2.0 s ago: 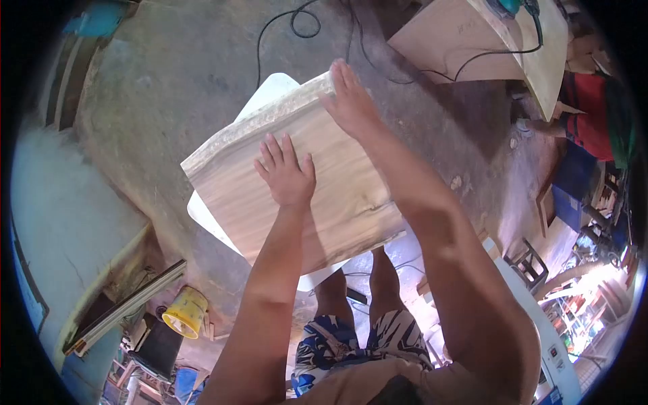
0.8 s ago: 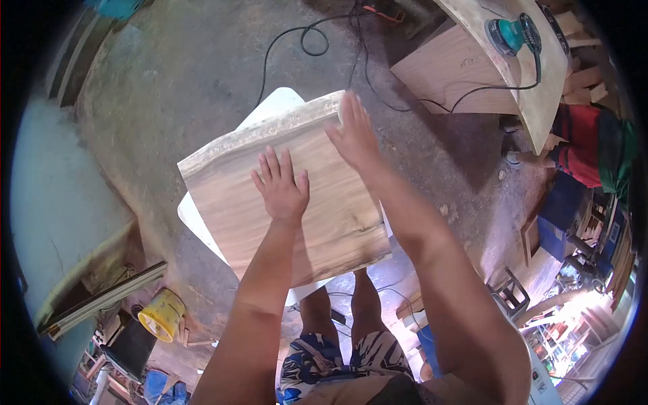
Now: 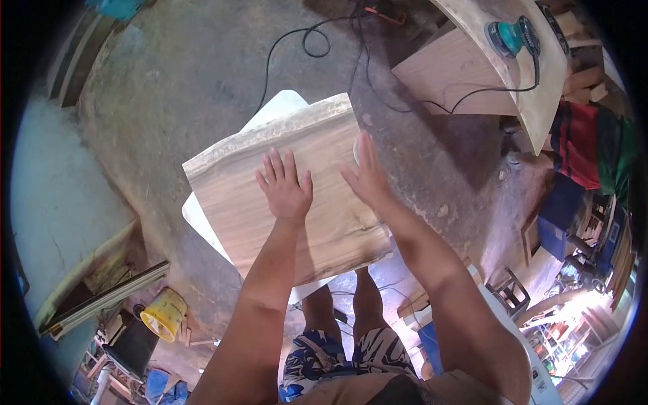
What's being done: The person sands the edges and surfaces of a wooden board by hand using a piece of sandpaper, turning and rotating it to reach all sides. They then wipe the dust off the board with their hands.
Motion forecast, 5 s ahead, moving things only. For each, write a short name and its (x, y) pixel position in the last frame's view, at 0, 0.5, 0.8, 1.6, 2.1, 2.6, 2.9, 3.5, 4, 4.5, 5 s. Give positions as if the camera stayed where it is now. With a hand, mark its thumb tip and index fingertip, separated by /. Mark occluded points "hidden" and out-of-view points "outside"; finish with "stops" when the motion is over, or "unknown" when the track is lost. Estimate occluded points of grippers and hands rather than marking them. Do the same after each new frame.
folded piece of sandpaper: (358, 151) (351, 128) (356, 137) (346, 106) (344, 102) (345, 104) (360, 151) (356, 140) (353, 132) (374, 203) (381, 235)
right hand: (341, 167)/(364, 135) (333, 148)/(356, 112) (337, 154)/(361, 121) (341, 117)/(349, 90) (340, 114)/(350, 87) (341, 118)/(351, 92) (356, 161)/(364, 135) (351, 150)/(360, 124) (347, 143)/(358, 117) (362, 215)/(379, 188) (368, 248)/(385, 221)

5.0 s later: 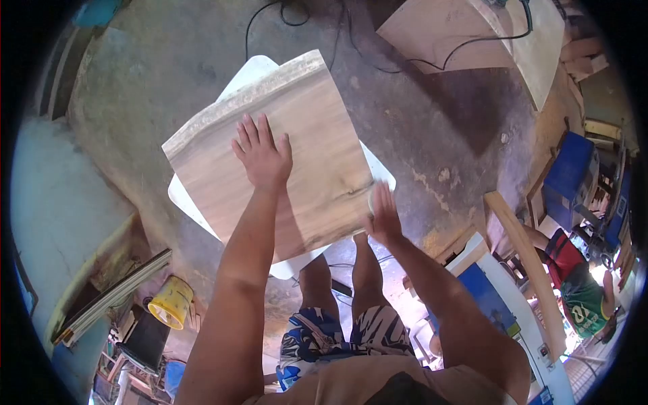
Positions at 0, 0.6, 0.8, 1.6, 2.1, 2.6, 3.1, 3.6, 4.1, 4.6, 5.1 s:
folded piece of sandpaper: (372, 199) (366, 180) (372, 197) (348, 136) (331, 97) (372, 196) (374, 205) (386, 240) (394, 249) (394, 236) (392, 237)
right hand: (359, 214)/(375, 184) (353, 197)/(370, 164) (360, 215)/(376, 184) (335, 153)/(352, 118) (316, 113)/(335, 78) (358, 211)/(375, 181) (363, 219)/(379, 189) (389, 252)/(390, 232) (393, 261)/(399, 240) (390, 250)/(400, 226) (390, 252)/(398, 226)

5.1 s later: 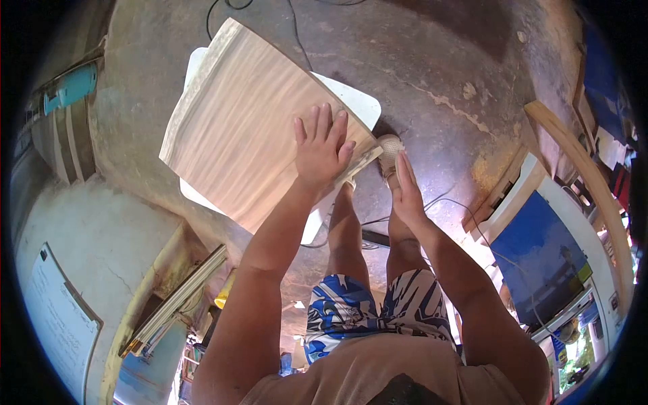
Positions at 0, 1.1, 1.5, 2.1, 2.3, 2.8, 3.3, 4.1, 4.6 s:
folded piece of sandpaper: (399, 170) (364, 141) (352, 125) (331, 98) (358, 117) (387, 144) (315, 115) (357, 211) (345, 176)
left hand: (352, 143)/(342, 113) (243, 126)/(215, 121) (231, 118)/(205, 118) (233, 119)/(207, 116) (233, 118)/(207, 117) (240, 126)/(212, 122) (327, 202)/(298, 195) (361, 208)/(346, 220) (346, 166)/(338, 191)
right hand: (402, 189)/(400, 154) (367, 153)/(360, 125) (347, 141)/(345, 105) (331, 113)/(323, 79) (343, 128)/(354, 92) (387, 151)/(389, 119) (320, 107)/(292, 77) (255, 174)/(233, 169) (261, 158)/(234, 165)

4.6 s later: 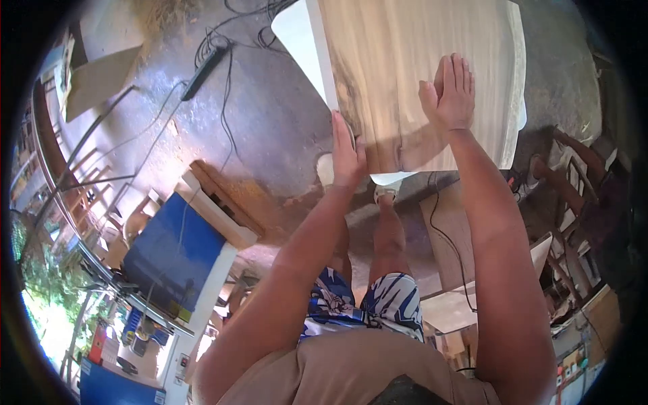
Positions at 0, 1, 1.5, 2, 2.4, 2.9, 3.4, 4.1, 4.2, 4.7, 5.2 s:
left hand: (358, 139)/(336, 114) (357, 87)/(338, 58) (361, 146)/(345, 123) (349, 16)/outside outside outside (360, 144)/(344, 120) (349, 64)/(332, 39) outside outside (359, 133)/(340, 110)

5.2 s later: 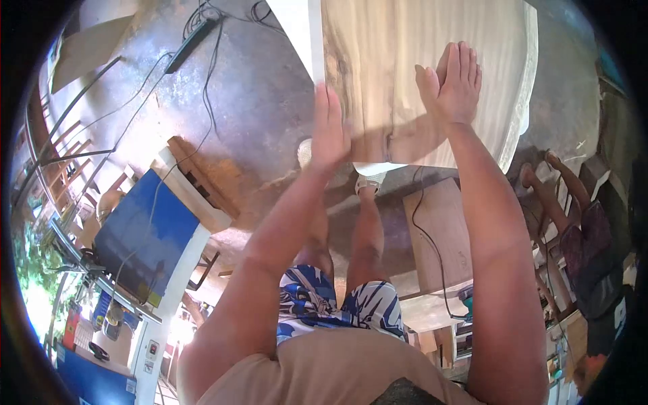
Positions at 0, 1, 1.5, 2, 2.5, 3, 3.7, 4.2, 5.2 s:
folded piece of sandpaper: hidden (325, 124) (324, 124) (323, 122) (328, 89) hidden hidden hidden hidden
left hand: (347, 115)/(329, 87) (333, 123)/(324, 109) (331, 122)/(320, 110) (331, 121)/(321, 110) (345, 104)/(328, 75) (348, 31)/(333, 1) (346, 48)/(332, 17) (344, 69)/(329, 38) (341, 43)/(328, 11)

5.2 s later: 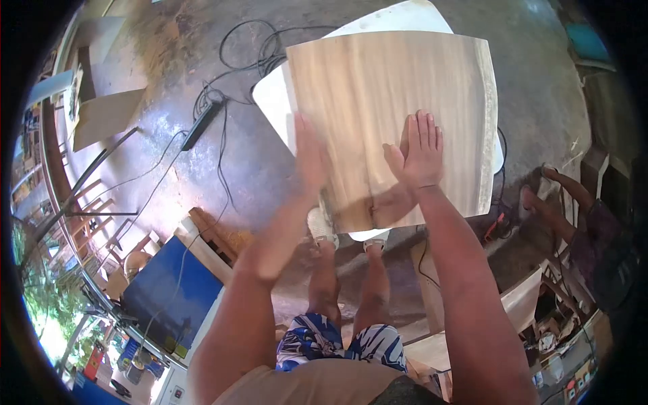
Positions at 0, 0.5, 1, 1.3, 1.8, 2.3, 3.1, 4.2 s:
folded piece of sandpaper: hidden hidden hidden hidden hidden (347, 36) (421, 39) (358, 41)
left hand: (318, 140)/(302, 115) (325, 162)/(311, 137) (311, 97)/(296, 74) (326, 169)/(312, 145) (308, 98)/(292, 75) (339, 60)/(353, 36) (405, 48)/(429, 37) (348, 58)/(371, 41)

